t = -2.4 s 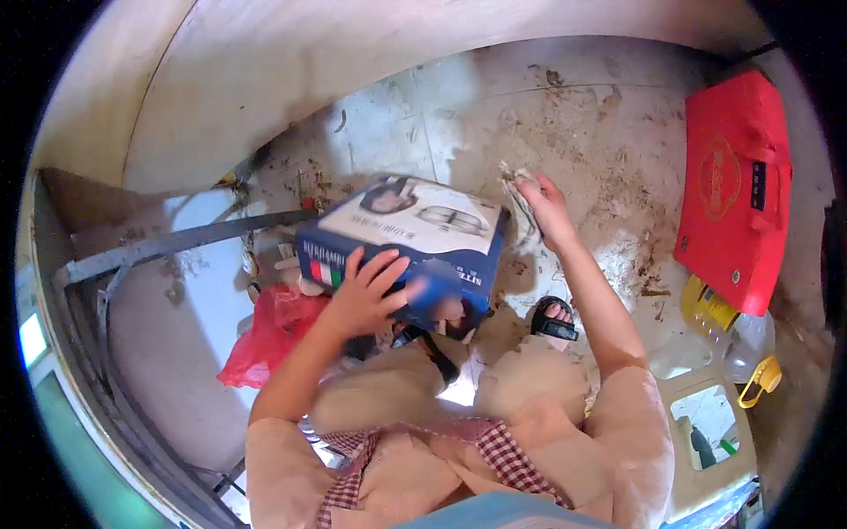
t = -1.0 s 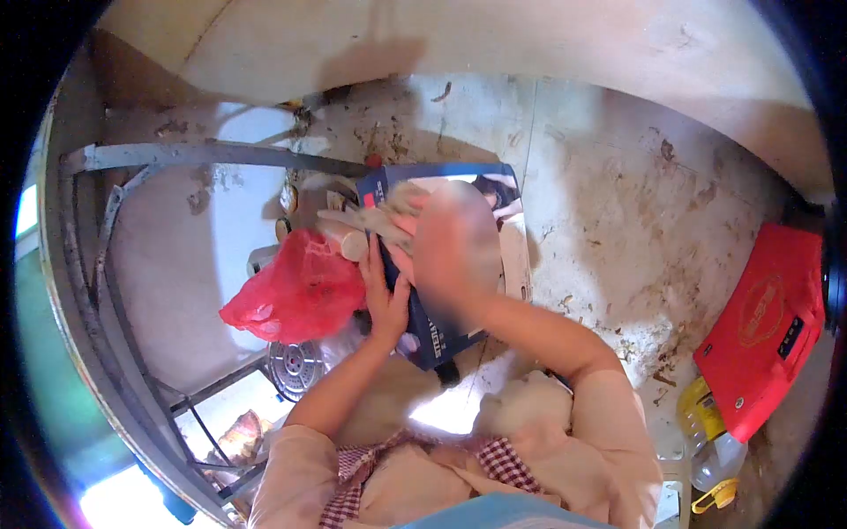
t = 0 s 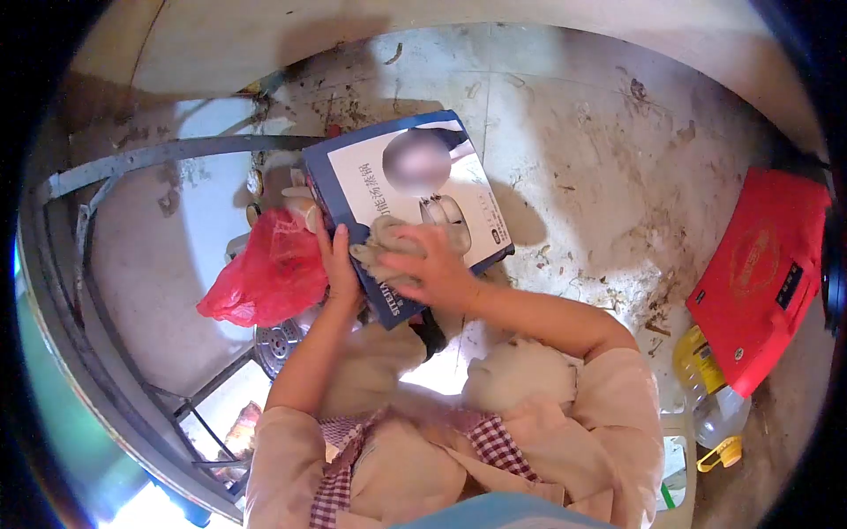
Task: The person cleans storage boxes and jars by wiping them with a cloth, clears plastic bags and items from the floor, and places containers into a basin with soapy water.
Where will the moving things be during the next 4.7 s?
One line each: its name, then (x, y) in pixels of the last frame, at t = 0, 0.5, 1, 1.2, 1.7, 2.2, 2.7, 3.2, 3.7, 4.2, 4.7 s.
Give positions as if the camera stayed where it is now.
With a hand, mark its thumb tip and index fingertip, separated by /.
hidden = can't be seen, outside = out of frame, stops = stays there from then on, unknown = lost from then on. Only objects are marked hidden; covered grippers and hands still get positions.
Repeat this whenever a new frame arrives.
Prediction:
blue and white cookware box: (408, 212) (401, 214) (420, 204) (424, 227) (447, 249) (514, 252) (720, 192) (769, 221) (755, 210) stops
beige cleaning cloth: (385, 250) (474, 235) (534, 215) (499, 216) (518, 214) (597, 283) (616, 355) (684, 305) (629, 272) (397, 236) (360, 229)
red plastic bag: (267, 274) (267, 274) (267, 274) (267, 274) (267, 274) (267, 274) (267, 274) (267, 274) (267, 274) (267, 274) (258, 248)
left hand: (342, 224)/(322, 206) (340, 222)/(320, 206) (394, 205)/(340, 138) (426, 280)/(383, 195) (435, 299)/(409, 232) (500, 291)/(486, 199) (769, 214)/(721, 87) (749, 309)/(759, 239) (268, 276)/(265, 269) (268, 319)/(238, 326) (243, 270)/(218, 271)
right hand: (401, 278)/(389, 252) (477, 258)/(472, 235) (535, 200)/(543, 183) (488, 227)/(508, 179) (506, 208)/(521, 181) (600, 278)/(609, 265) (627, 354)/(632, 338) (715, 293)/(715, 275) (660, 247)/(643, 235) (362, 228)/(376, 217) (336, 212)/(357, 194)

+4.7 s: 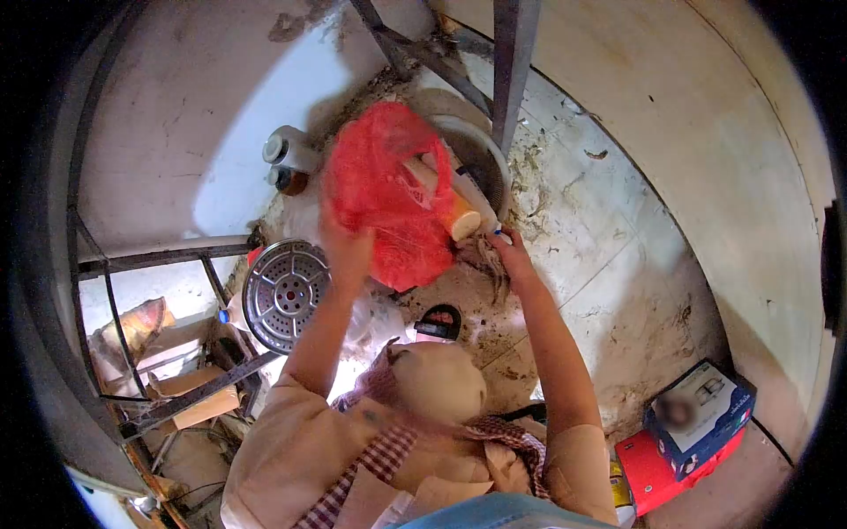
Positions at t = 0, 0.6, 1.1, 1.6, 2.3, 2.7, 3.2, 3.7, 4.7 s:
beige cleaning cloth: (484, 262) (481, 284) (481, 294) (481, 294) (487, 290) (490, 271) (477, 246) (570, 348) (598, 479)
red plastic bag: (389, 194) (393, 162) (436, 202) (409, 194) (414, 116) (438, 176) (425, 176) (525, 255) (648, 413)
grey basin with packets: (463, 179) (463, 179) (463, 179) (463, 179) (463, 179) (450, 184) (442, 175) (506, 286) (596, 412)
left hand: (378, 212)/(333, 177) (327, 114)/(341, 98) (420, 230)/(419, 181) (373, 154)/(378, 143) (324, 70)/(329, 57) (391, 164)/(384, 153) (380, 153)/(385, 151) (474, 223)/(474, 202) (635, 405)/(652, 371)
right hand: (489, 235)/(497, 228) (485, 260)/(492, 242) (473, 263)/(486, 234) (468, 272)/(503, 236) (481, 266)/(510, 230) (495, 246)/(514, 224) (479, 229)/(495, 218) (578, 334)/(576, 318) (623, 466)/(613, 458)

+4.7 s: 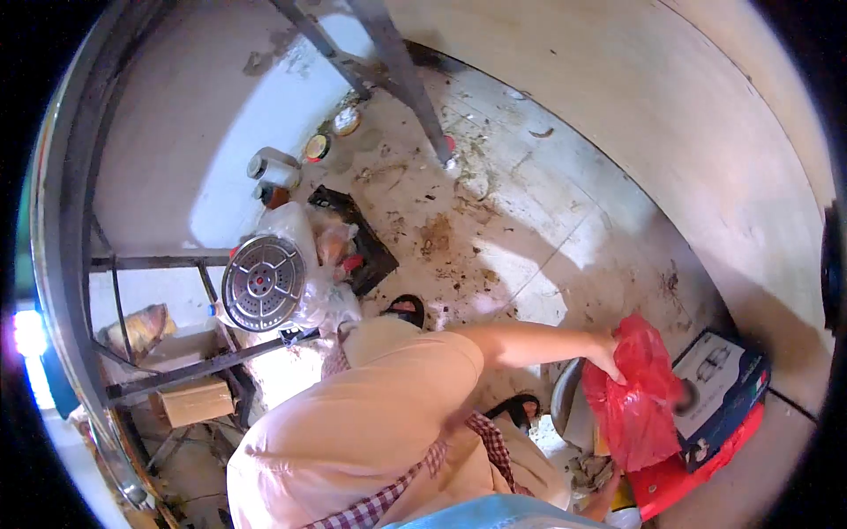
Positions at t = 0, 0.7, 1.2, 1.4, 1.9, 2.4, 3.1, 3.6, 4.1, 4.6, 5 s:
beige cleaning cloth: (592, 477) (595, 455) (598, 423) (562, 401) (545, 390) (537, 384) (525, 393) (523, 406) (530, 401) (524, 394) (502, 405)
clear jar with crusty gold lid: (352, 126) (352, 126) (352, 126) (352, 132) (403, 173) (403, 173) (403, 173) (403, 173) (403, 173) (409, 174) (390, 175)
clear jar with red and yellow lid: (324, 151) (324, 151) (324, 151) (324, 151) (324, 151) (332, 155) (350, 190) (426, 226) (418, 238) stops
left hand: (617, 384)/(635, 346) (314, 153)/(300, 144) (368, 134)/(347, 112) (372, 135)/(352, 117) (366, 157)/(344, 139) (338, 159)/(320, 144) (359, 206)/(340, 177) (437, 246)/(420, 206) (429, 234)/(404, 196) (415, 188)/(410, 154) (398, 193)/(389, 158)

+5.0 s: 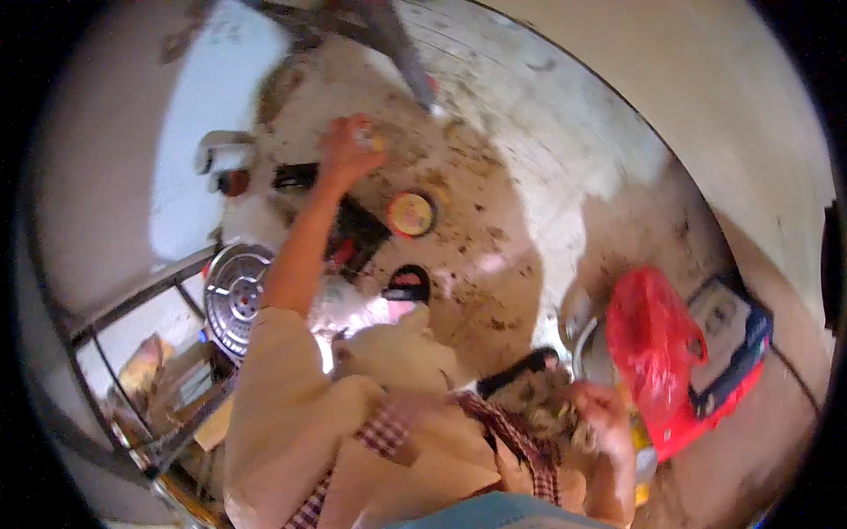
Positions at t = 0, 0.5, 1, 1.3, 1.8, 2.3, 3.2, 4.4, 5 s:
beige cleaning cloth: (549, 410) (670, 336) (668, 360) (690, 350) hidden hidden hidden hidden hidden
clear jar with crusty gold lid: (367, 139) (351, 162) (376, 187) (349, 251) (357, 334) (412, 434) outside outside outside
clear jar with red and yellow lid: (413, 213) (413, 213) (413, 213) (413, 213) (421, 206) (592, 407) outside outside hidden
left hand: (380, 158)/(361, 117) (356, 177)/(348, 132) (369, 211)/(362, 156) (343, 290)/(317, 228) (351, 369)/(324, 318) (393, 466)/(377, 416) outside outside outside
right hand: (572, 403)/(569, 410) (700, 323)/(684, 320) (681, 346)/(679, 345) (649, 314)/(656, 320) (410, 224)/(400, 198) (567, 430)/(623, 400) outside outside outside

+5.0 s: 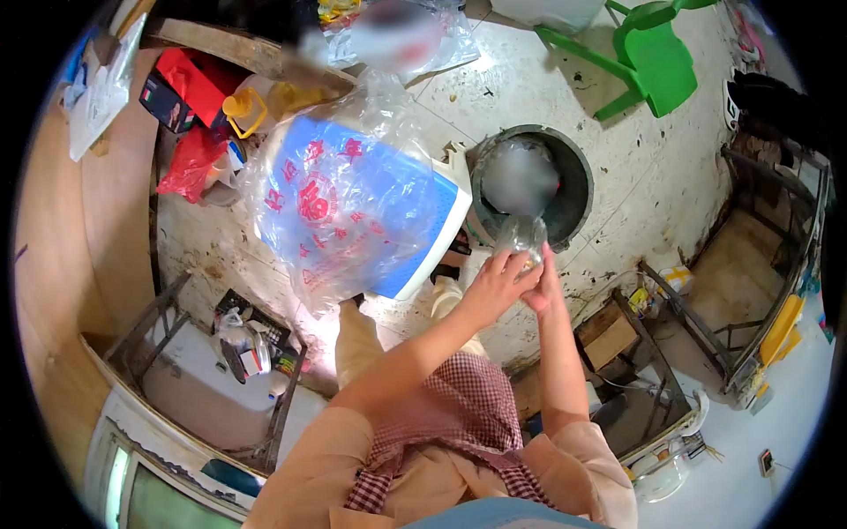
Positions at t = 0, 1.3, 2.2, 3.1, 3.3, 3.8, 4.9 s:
beige cleaning cloth: hidden hidden hidden hidden (176, 128) (142, 298) (209, 314)
left hand: (515, 291)/(537, 267) (237, 383)/(229, 373) (175, 345)/(173, 338) (193, 263)/(198, 258) (203, 267)/(208, 263) (144, 294)/(148, 280) (217, 368)/(225, 378)
right hand: (543, 243)/(517, 245) (357, 344)/(362, 331) (183, 223)/(184, 209) (207, 108)/(212, 99) (167, 125)/(172, 117) (121, 296)/(131, 292) (199, 314)/(211, 309)

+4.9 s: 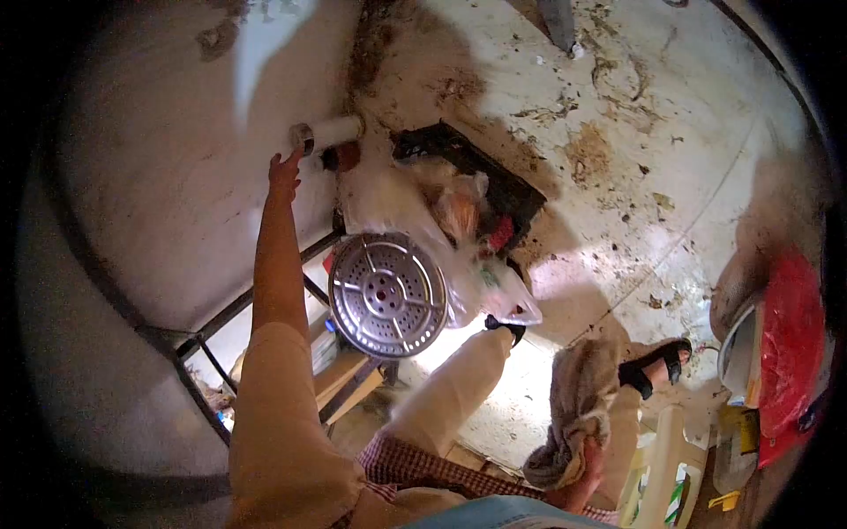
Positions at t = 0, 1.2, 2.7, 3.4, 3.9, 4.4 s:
beige cleaning cloth: (576, 410) (645, 429) hidden outside (254, 510) (257, 473)
tall white jar with silver lid: (326, 134) (500, 110) outside outside outside (283, 508)
left hand: (298, 148)/(281, 156) (457, 130)/(405, 101) outside outside outside (278, 507)/(279, 507)
right hand: (593, 440)/(587, 415) (668, 449)/(650, 422) outside unknown

